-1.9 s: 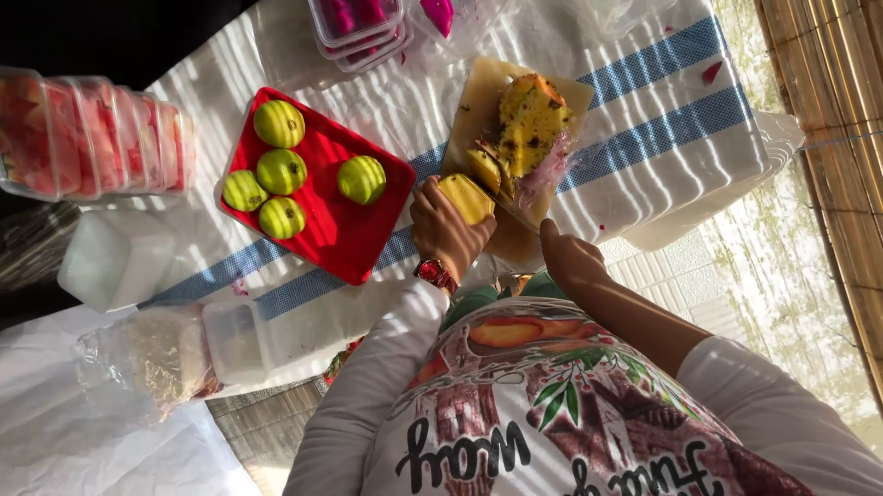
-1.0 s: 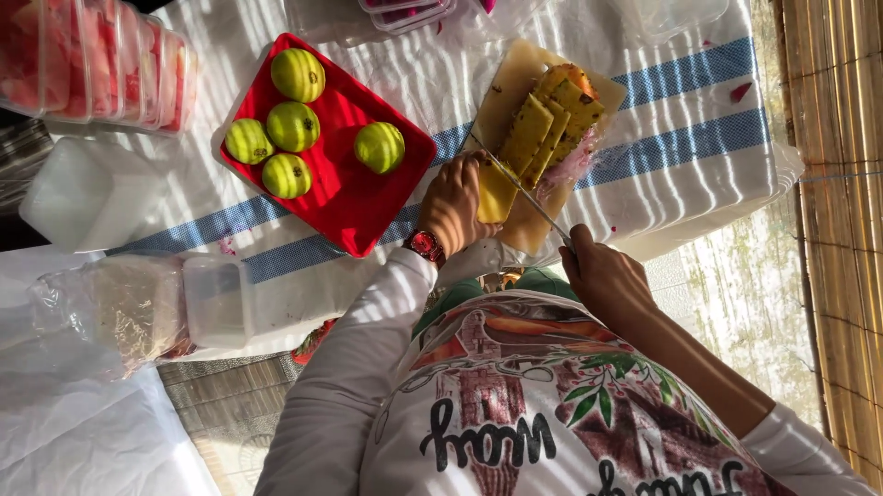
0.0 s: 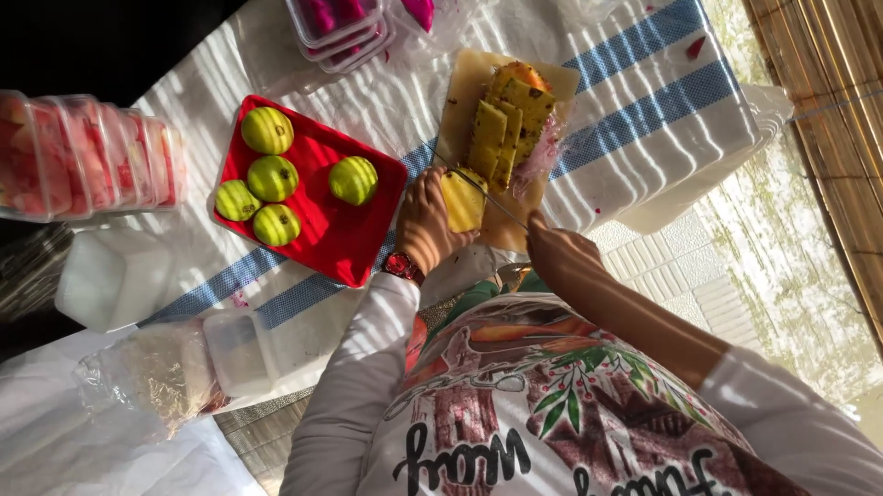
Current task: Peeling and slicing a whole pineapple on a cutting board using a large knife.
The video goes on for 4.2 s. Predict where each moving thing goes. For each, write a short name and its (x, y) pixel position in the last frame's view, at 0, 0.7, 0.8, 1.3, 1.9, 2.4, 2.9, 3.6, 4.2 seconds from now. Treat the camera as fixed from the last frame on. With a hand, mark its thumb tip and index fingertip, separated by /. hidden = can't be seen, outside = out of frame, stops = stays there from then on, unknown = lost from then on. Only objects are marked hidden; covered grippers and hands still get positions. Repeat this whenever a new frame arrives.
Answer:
large black-handled knife: (508, 212) (502, 206) (501, 205) (505, 211) (501, 204) (508, 174) (500, 212) (469, 192) (489, 206)
right hand: (531, 247)/(536, 234) (529, 242)/(535, 240) (522, 238)/(528, 237) (533, 249)/(542, 248) (523, 228)/(539, 230) (542, 219)/(554, 217) (535, 246)/(549, 246) (507, 230)/(512, 224) (516, 242)/(521, 240)

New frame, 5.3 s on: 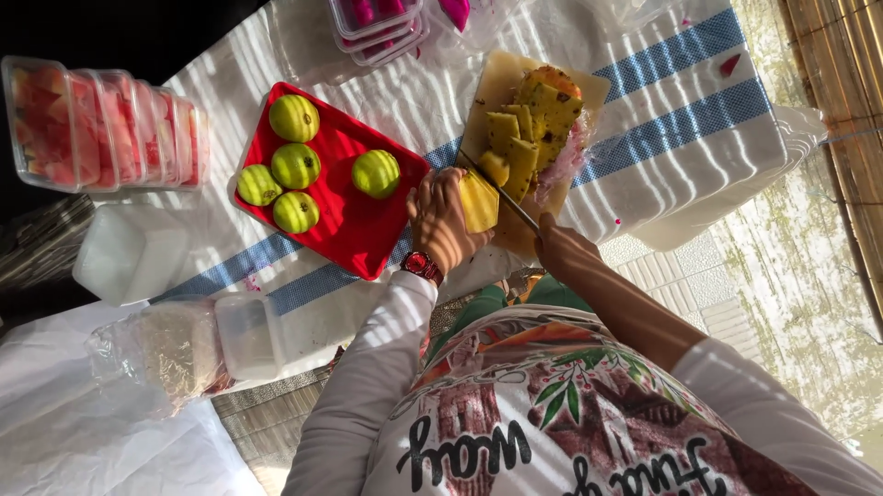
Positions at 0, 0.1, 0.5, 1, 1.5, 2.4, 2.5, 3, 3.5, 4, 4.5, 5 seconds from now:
large black-handled knife: (513, 205) (516, 205) (513, 206) (534, 193) (509, 229) (507, 226) (508, 231) (500, 214) (513, 219) (515, 219) (514, 213) (514, 210)
left hand: (490, 231)/(457, 175) (491, 232)/(457, 175) (486, 232)/(458, 175) (476, 258)/(462, 174) (494, 236)/(447, 196) (488, 235)/(450, 199) (494, 238)/(455, 198) (489, 240)/(452, 193) (489, 238)/(453, 194) (489, 236)/(453, 191) (487, 240)/(453, 192) (484, 242)/(453, 190)
right hand: (534, 242)/(542, 240) (535, 239)/(546, 238) (531, 239)/(544, 240) (559, 237)/(569, 236) (549, 273)/(553, 264) (549, 277)/(549, 264) (544, 269)/(541, 255) (536, 265)/(529, 251) (547, 265)/(545, 255) (546, 264)/(552, 262) (549, 251)/(547, 245) (537, 237)/(535, 229)

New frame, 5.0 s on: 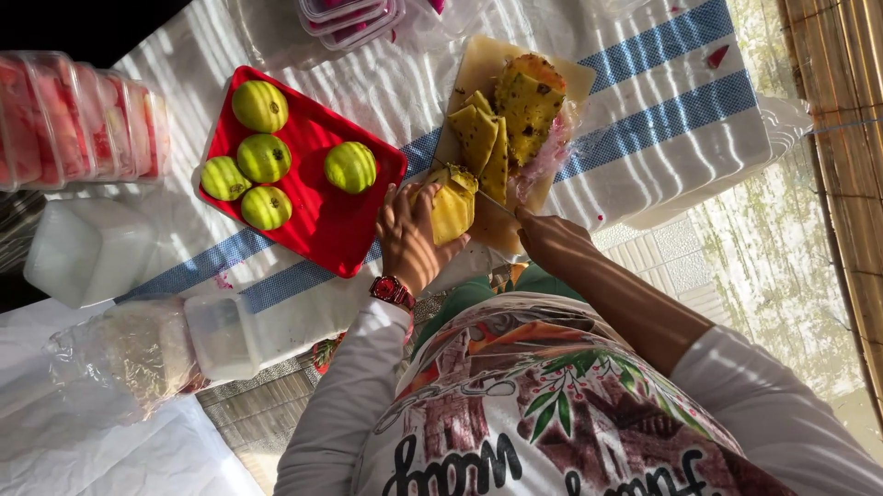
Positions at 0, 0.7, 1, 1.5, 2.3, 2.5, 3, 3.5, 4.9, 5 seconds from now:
peeled yellow pineapple: (451, 205) (445, 216) (447, 211) (448, 210) (439, 227) (414, 210) (427, 178) (449, 176) (428, 206) (428, 215)
large black-handled knife: (497, 205) (501, 202) (517, 213) (491, 143) (469, 164) (491, 135) (549, 104) (530, 187) (546, 207) (535, 202)
left hand: (465, 239)/(432, 185) (459, 256)/(428, 204) (478, 250)/(437, 185) (412, 183)/(436, 194) (432, 231)/(411, 199) (403, 230)/(370, 170) (387, 176)/(419, 147) (423, 178)/(437, 160) (422, 222)/(417, 176) (422, 228)/(421, 176)
right hand: (519, 233)/(518, 225) (532, 233)/(540, 230) (554, 252)/(564, 249) (485, 207)/(505, 214) (447, 236)/(465, 230) (447, 227)/(457, 202) (477, 216)/(478, 185) (580, 237)/(583, 235) (602, 255)/(621, 242) (592, 252)/(612, 240)

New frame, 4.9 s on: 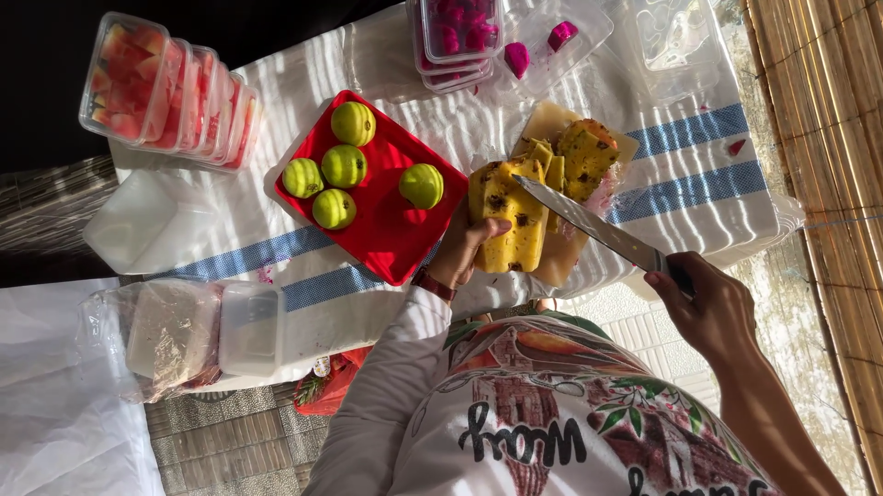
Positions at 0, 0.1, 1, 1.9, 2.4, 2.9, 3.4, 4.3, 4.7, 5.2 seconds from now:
peeled yellow pineapple: (508, 215) (509, 221) (506, 224) (515, 217) (524, 210) (518, 217) (517, 222) (519, 229) (525, 234) (528, 238)
large black-handled knife: (604, 234) (594, 229) (575, 224) (604, 219) (600, 248) (580, 249) (592, 231) (607, 248) (602, 241) (597, 240)
left hand: (505, 225)/(498, 192) (509, 226)/(503, 190) (511, 224)/(500, 203) (503, 218)/(508, 199) (517, 211)/(512, 183) (503, 221)/(506, 199) (502, 220)/(504, 201) (497, 225)/(518, 215) (522, 224)/(533, 209) (530, 226)/(538, 218)
right hand: (655, 277)/(667, 273) (645, 274)/(659, 270) (613, 261)/(622, 268) (642, 254)/(634, 287) (644, 282)/(642, 291) (624, 296)/(632, 293) (644, 268)/(640, 307) (660, 274)/(644, 306) (648, 257)/(643, 298) (637, 247)/(632, 295)

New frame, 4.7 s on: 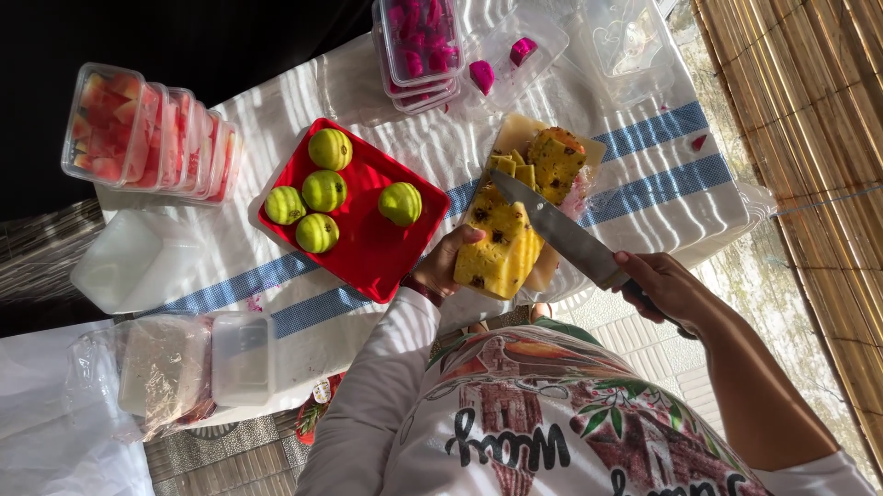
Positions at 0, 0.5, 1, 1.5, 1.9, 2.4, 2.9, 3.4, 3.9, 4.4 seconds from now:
peeled yellow pineapple: (498, 241) (502, 244) (487, 235) (475, 228) (474, 206) (488, 209) (486, 216) (492, 228) (490, 225) (474, 228)
large black-handled knife: (573, 241) (568, 241) (569, 220) (576, 203) (545, 220) (528, 213) (540, 210) (535, 217) (545, 227) (533, 189)
left hand: (493, 231)/(504, 216) (501, 232)/(511, 224) (482, 227)/(487, 218) (449, 221)/(474, 199) (446, 200)/(461, 182) (460, 208)/(476, 193) (450, 206)/(482, 194) (468, 204)/(502, 199) (471, 206)/(491, 203) (449, 208)/(477, 199)
right hand: (617, 253)/(617, 294) (605, 244)/(607, 291) (586, 256)/(587, 275) (593, 260)/(603, 251) (578, 281)/(585, 268) (562, 271)/(569, 255) (577, 259)/(580, 286) (570, 259)/(569, 282) (570, 255)/(563, 283) (552, 240)/(563, 242)

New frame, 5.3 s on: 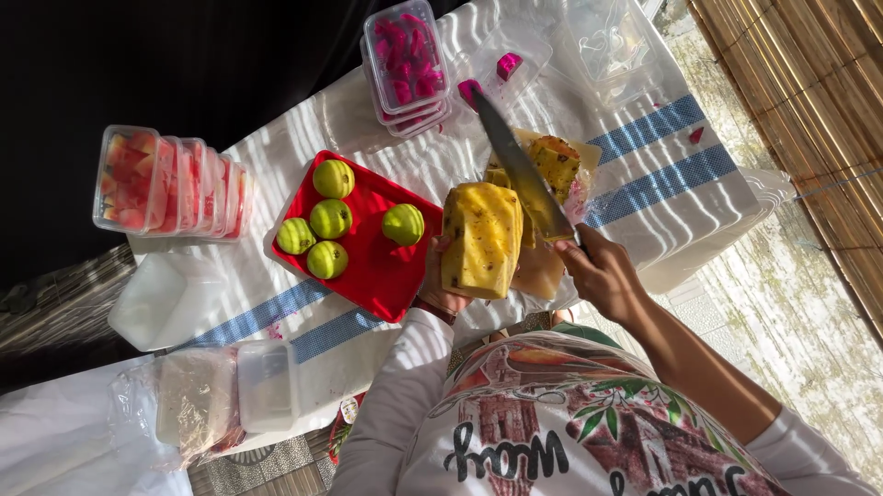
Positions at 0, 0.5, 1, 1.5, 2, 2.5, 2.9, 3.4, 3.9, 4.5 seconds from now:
peeled yellow pineapple: (481, 240) (479, 246) (490, 254) (476, 247) (461, 242) (468, 229) (473, 222) (481, 231) stops
large black-handled knife: (533, 187) (536, 200) (539, 210) (549, 217) (524, 181) (510, 212) (504, 189) (513, 204) (532, 202) (526, 218)
left hand: (444, 234)/(475, 215) (447, 234)/(486, 214) (460, 238)/(502, 222) (449, 237)/(473, 228) (430, 233)/(461, 217) (441, 227)/(459, 211) (450, 232)/(464, 212) (458, 234)/(473, 213) (445, 230)/(465, 213) (448, 227)/(475, 216)
right hand: (554, 245)/(565, 263) (572, 246)/(567, 267) (575, 245)/(575, 267) (569, 240)/(562, 265) (550, 237)/(564, 236) (542, 268)/(555, 269) (539, 251)/(549, 247) (542, 268)/(546, 256) (562, 257)/(565, 282) (564, 265)/(556, 281)

